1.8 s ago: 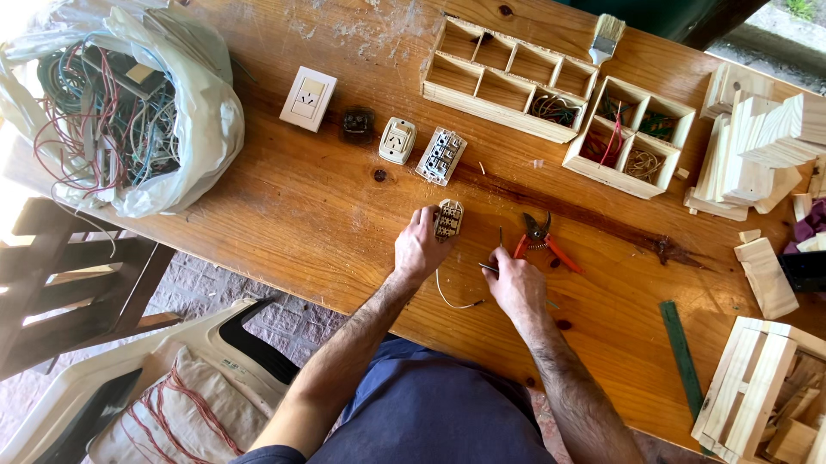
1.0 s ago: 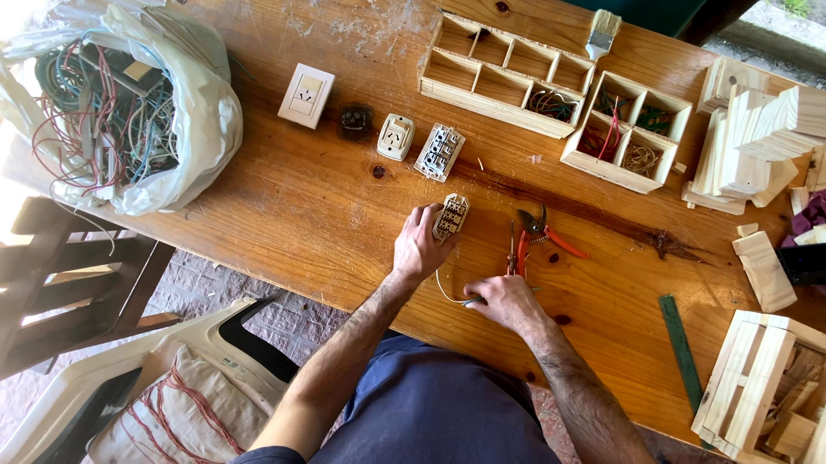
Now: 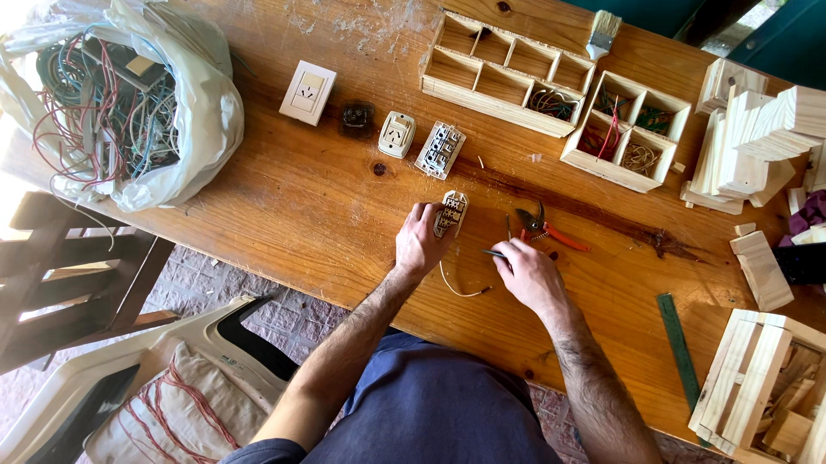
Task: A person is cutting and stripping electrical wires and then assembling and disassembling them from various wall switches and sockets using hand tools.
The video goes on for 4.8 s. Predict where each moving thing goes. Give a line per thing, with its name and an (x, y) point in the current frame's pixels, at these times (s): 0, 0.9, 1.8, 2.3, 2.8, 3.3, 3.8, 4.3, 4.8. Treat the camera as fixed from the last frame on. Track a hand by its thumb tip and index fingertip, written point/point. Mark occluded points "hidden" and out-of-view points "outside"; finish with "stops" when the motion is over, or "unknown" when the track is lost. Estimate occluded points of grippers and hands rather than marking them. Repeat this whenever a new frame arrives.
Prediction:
short blue wire with dark sheath: (498, 255) (489, 243) (483, 251) (453, 233) (434, 233) (437, 231) (437, 232) (440, 230) (453, 231)
red-handled cutters: (536, 228) (536, 228) (536, 228) (537, 231) (541, 232) (535, 238) (522, 244) (492, 259) (481, 255)
left hand: (454, 229)/(444, 207) (471, 252)/(479, 247) (465, 255)/(472, 252) (455, 243)/(457, 237) (440, 241)/(439, 234) (441, 239)/(439, 232) (442, 241)/(440, 229) (443, 240)/(441, 228) (450, 240)/(453, 231)
right hand: (496, 259)/(493, 251) (491, 238)/(489, 235) (484, 254)/(486, 247) (519, 260)/(561, 230) (539, 267)/(564, 237) (531, 259)/(546, 250) (509, 255)/(529, 260) (485, 267)/(495, 265) (473, 269)/(483, 264)

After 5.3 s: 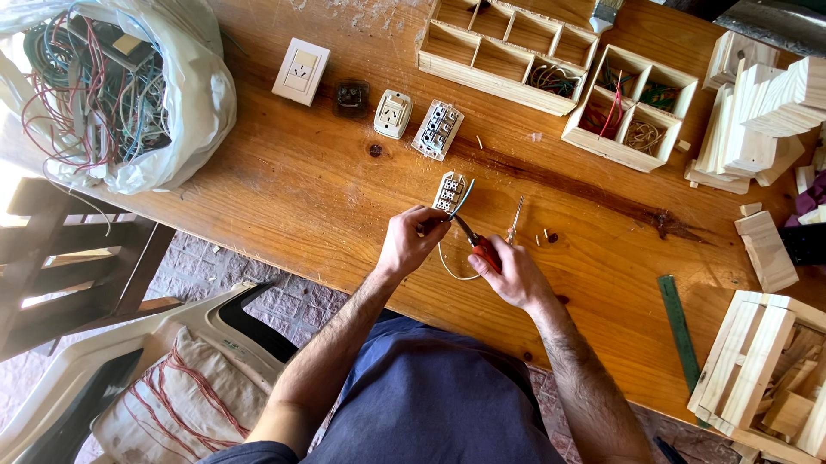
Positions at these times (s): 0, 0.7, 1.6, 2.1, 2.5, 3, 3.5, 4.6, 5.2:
left hand: (448, 226)/(448, 216) (454, 222)/(453, 216) (457, 220)/(455, 212) (454, 217)/(453, 216) (453, 216)/(451, 216) (455, 219)/(452, 214) (456, 218)/(451, 218) (457, 223)/(458, 233) (456, 223)/(447, 220)

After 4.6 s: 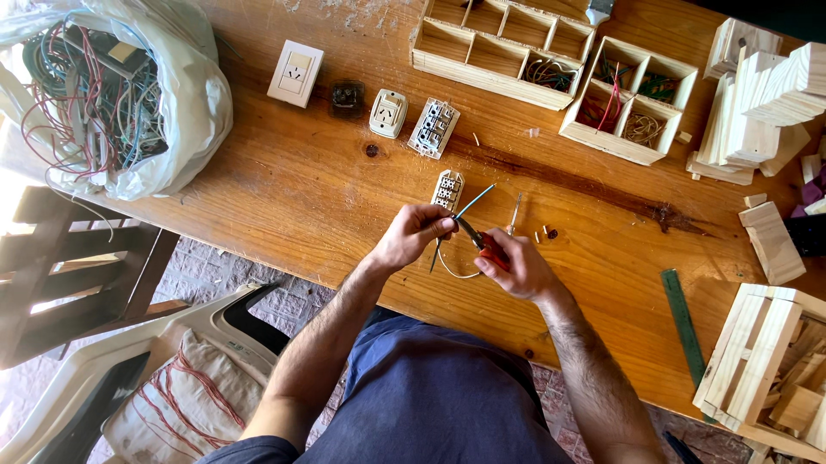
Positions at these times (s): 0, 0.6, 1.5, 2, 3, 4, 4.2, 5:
red-handled cutters: (481, 244) (480, 239) (481, 244) (479, 241) (490, 238) (488, 231) (489, 227) (480, 216)
right hand: (476, 260)/(478, 249) (471, 257)/(481, 251) (477, 258)/(480, 260) (473, 258)/(483, 259) (484, 254)/(481, 249) (481, 246)/(474, 239) (481, 242)/(478, 237) (484, 224)/(464, 228)

